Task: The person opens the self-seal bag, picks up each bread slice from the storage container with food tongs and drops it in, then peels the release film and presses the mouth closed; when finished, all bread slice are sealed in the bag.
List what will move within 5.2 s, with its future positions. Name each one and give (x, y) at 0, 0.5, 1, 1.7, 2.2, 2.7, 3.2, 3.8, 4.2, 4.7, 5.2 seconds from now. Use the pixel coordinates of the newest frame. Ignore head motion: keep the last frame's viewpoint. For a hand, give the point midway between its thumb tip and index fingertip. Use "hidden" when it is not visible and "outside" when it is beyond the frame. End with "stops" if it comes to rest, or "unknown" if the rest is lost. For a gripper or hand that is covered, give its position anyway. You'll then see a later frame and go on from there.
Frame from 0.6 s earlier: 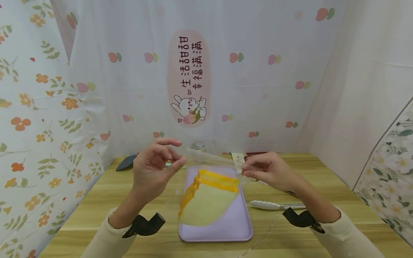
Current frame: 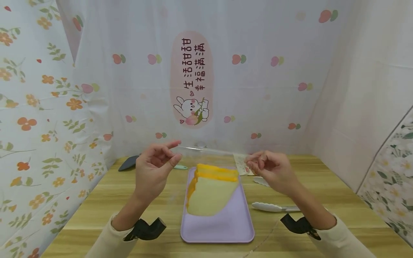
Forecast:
clear self-seal bag with bread slices: (210, 186) (213, 186) (217, 182) (214, 180) (214, 174) (207, 172) (193, 178) (174, 191) (165, 197) (162, 200) (157, 201)
left hand: (178, 157) (188, 159) (190, 162) (186, 159) (185, 164) (180, 163) (163, 168) (150, 177) (145, 181) (144, 184) (143, 185)
right hand: (257, 169) (250, 163) (248, 161) (244, 158) (242, 158) (236, 161) (221, 161) (200, 173) (190, 182) (186, 183) (182, 186)

